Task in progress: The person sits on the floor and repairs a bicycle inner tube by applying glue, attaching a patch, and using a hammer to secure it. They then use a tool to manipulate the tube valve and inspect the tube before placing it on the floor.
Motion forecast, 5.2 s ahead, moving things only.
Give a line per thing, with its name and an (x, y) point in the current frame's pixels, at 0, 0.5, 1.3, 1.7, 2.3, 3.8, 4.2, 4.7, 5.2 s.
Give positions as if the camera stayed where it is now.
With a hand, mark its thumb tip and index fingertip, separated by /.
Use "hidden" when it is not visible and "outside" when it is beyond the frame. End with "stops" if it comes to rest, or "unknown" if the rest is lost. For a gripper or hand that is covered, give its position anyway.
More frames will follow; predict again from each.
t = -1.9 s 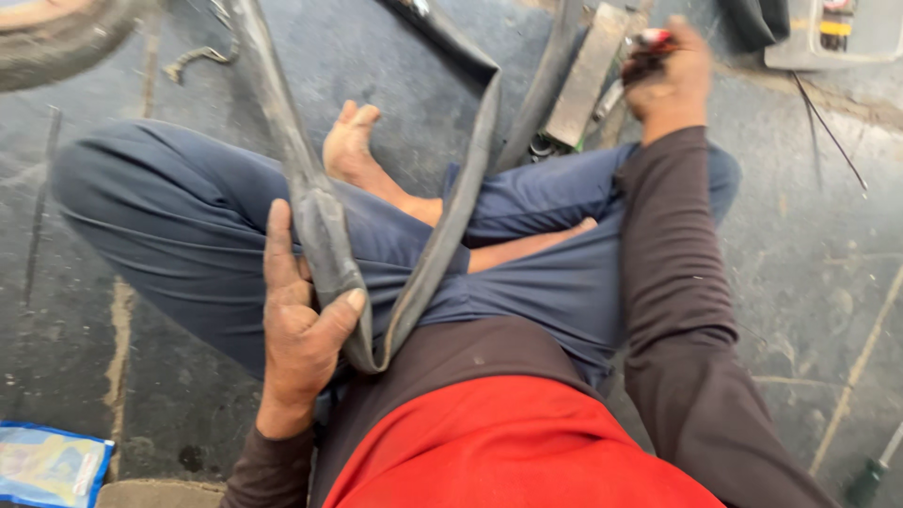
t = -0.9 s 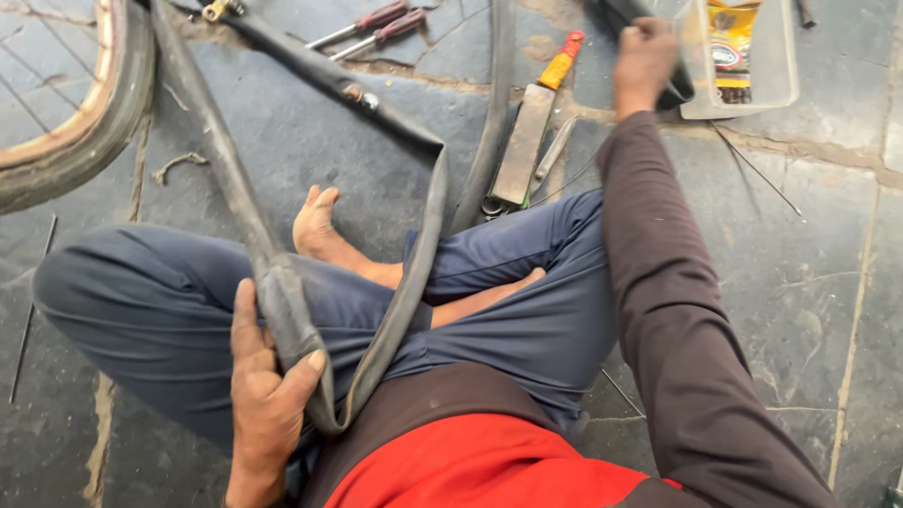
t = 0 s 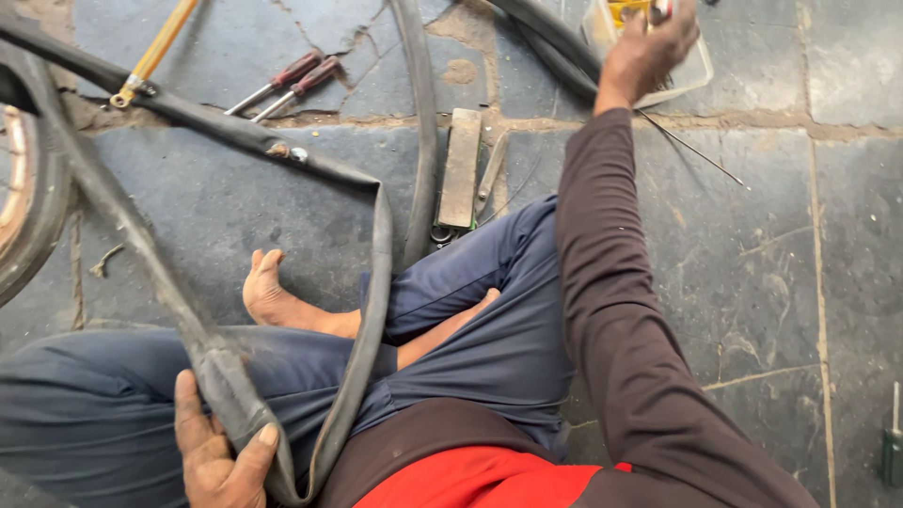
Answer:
black bicycle inner tube: (229, 388) (252, 340) (270, 239) (277, 243) (289, 248) (277, 292) (277, 286) (279, 300) (283, 308)
yellow glue tube with red cap: (642, 17) (640, 65) stops
black rubber patch: hidden hidden hidden hidden hidden (296, 300) (294, 302) (303, 319) (304, 327)
left hand: (265, 433)/(181, 384) (288, 385)/(224, 313) (297, 288)/(257, 210) (296, 269)/(283, 218) (320, 273)/(297, 219) (319, 344)/(321, 279) (303, 322)/(324, 284) (304, 333)/(325, 310) (309, 347)/(330, 330)
right hand: (649, 1)/outside (497, 28)/(509, 13) (352, 414)/(365, 354) (358, 337)/(343, 352) (354, 338)/(354, 344) (295, 273)/(297, 262) (296, 276)/(299, 267) (324, 308)/(325, 300) (312, 300)/(316, 266)

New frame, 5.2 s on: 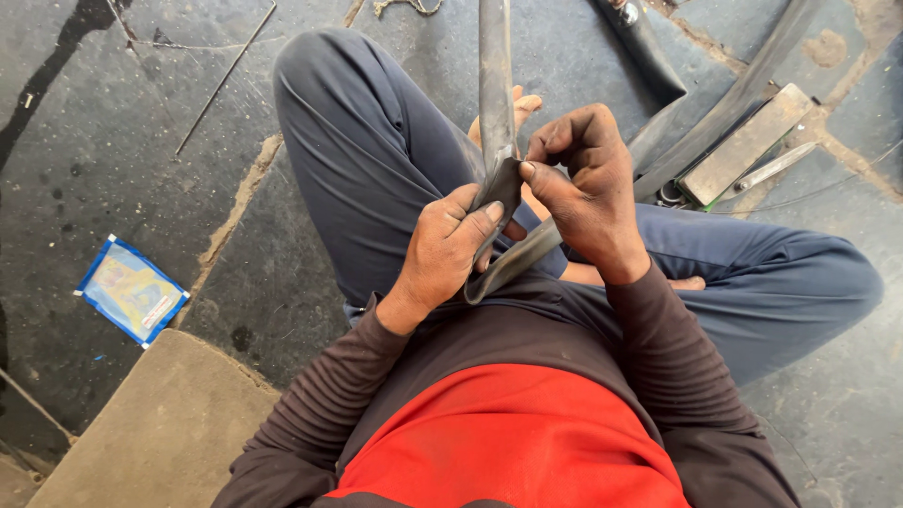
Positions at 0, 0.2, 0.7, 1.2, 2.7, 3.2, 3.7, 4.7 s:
black bicycle inner tube: (497, 158) (491, 158) (482, 157) (489, 156) (532, 108) (597, 18) (517, 56) (547, 80)
left hand: (492, 207)/(512, 206) (487, 206)/(502, 215) (479, 209)/(496, 209) (481, 203)/(500, 194) (543, 105)/(532, 83) (612, 20)/(603, 26) outside/(538, 7) (558, 51)/(548, 51)
right hand: (524, 170)/(557, 142) (516, 168)/(545, 144) (499, 167)/(515, 145) (507, 150)/(521, 96) (546, 95)/(517, 94) (575, 59)/(564, 53) (516, 77)/(486, 111) (519, 123)/(546, 83)

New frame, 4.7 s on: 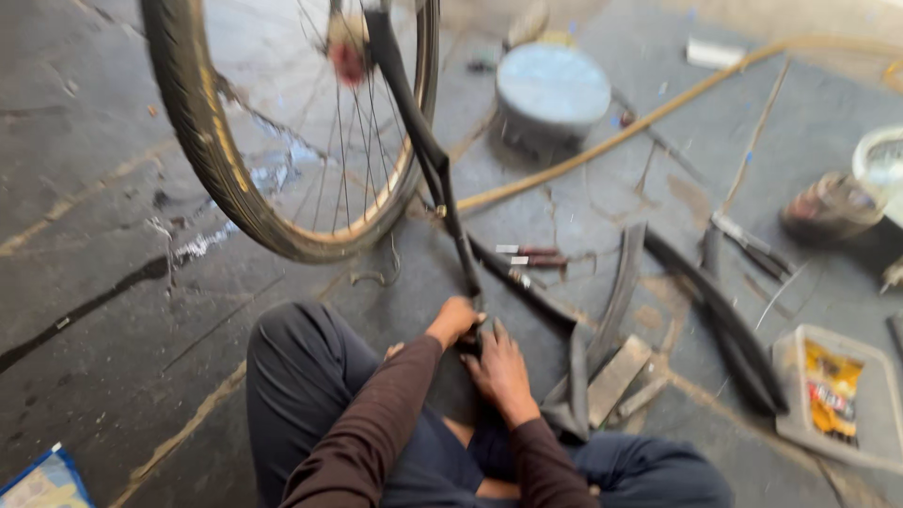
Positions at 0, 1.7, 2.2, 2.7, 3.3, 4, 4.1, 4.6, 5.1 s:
black bicycle inner tube: (483, 327) (494, 333) (486, 313) (480, 329) (487, 336) (486, 336) (487, 338) (479, 344) (490, 346)
flat rectangular metal bar: (617, 380) (617, 380) (617, 380) (617, 380) (617, 380) (622, 374) (626, 373) (629, 373) (596, 306)
right hand: (462, 359)/(482, 330) (465, 397)/(482, 367) (451, 384)/(484, 336) (484, 321)/(513, 284) (630, 275)/(654, 261) (627, 340)/(667, 347) (637, 336)/(671, 339) (634, 345)/(665, 353) (618, 318)/(646, 302)

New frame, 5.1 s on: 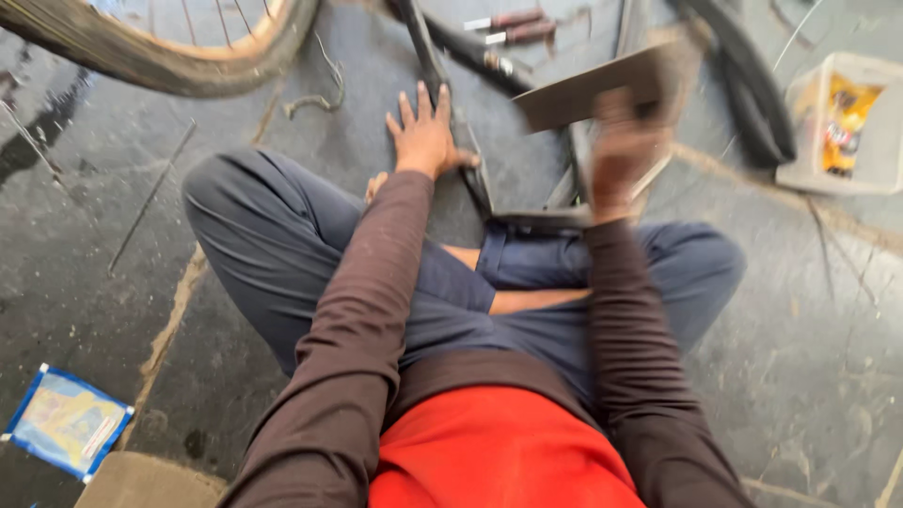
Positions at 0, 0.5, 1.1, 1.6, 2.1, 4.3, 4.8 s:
black bicycle inner tube: (470, 162) (464, 168) (469, 165) (470, 166) (472, 162) (492, 168) (489, 163)
flat rectangular metal bar: (593, 87) (488, 112) (497, 124) (497, 94) (479, 123) hidden hidden
left hand: (477, 162)/(441, 81) (479, 173)/(443, 87) (479, 166)/(454, 103) (486, 174)/(450, 109) (478, 168)/(448, 103) (503, 178)/(453, 91) (499, 180)/(456, 98)
right hand: (614, 98)/(647, 70) (487, 101)/(499, 89) (480, 120)/(482, 101) (476, 95)/(482, 84) (464, 121)/(470, 107) unknown

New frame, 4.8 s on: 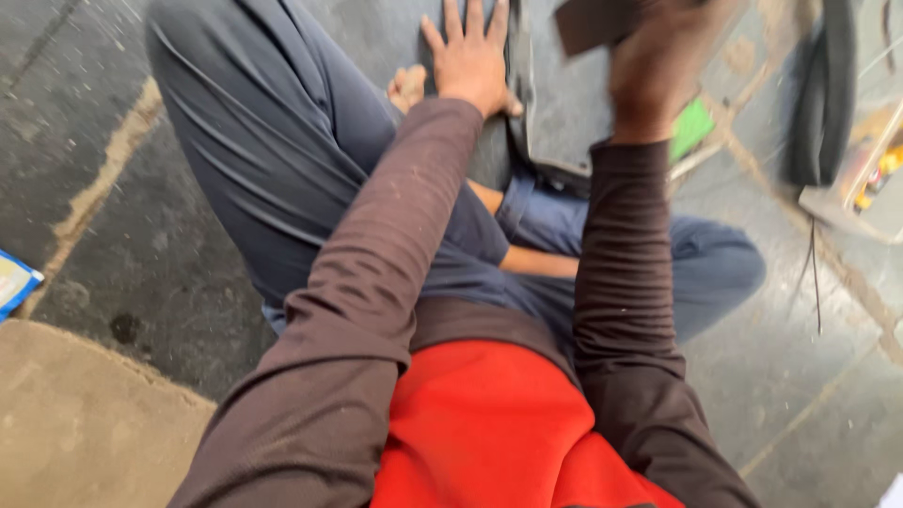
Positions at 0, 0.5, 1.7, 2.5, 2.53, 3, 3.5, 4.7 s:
black bicycle inner tube: (518, 85) (520, 89) (519, 76) (520, 69) (519, 67) (523, 65) (526, 76) (520, 77)
flat rectangular metal bar: hidden (573, 19) outside outside outside outside outside (574, 19)
left hand: (523, 109)/outside (520, 104)/outside (519, 99)/(504, 42) (528, 107)/(515, 39) (529, 105)/(517, 37) (522, 109)/(526, 77) (526, 104)/(530, 67) (514, 15)/outside

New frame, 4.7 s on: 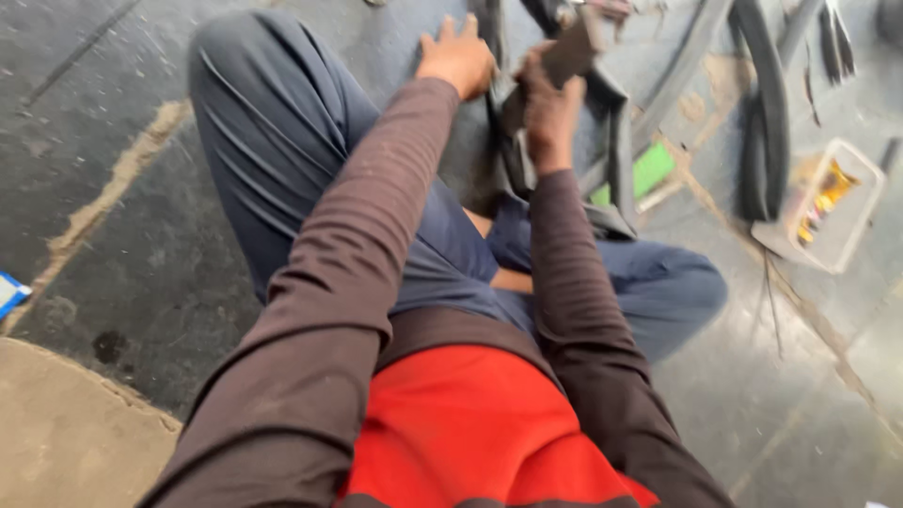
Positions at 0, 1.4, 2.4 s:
black bicycle inner tube: (504, 120) (488, 110) (465, 101)
flat rectangular metal bar: (553, 71) (710, 212) (710, 212)
left hand: (497, 68)/(492, 53) outside outside
right hand: (540, 36)/(540, 42) (649, 110)/(683, 103) (468, 199)/(460, 190)

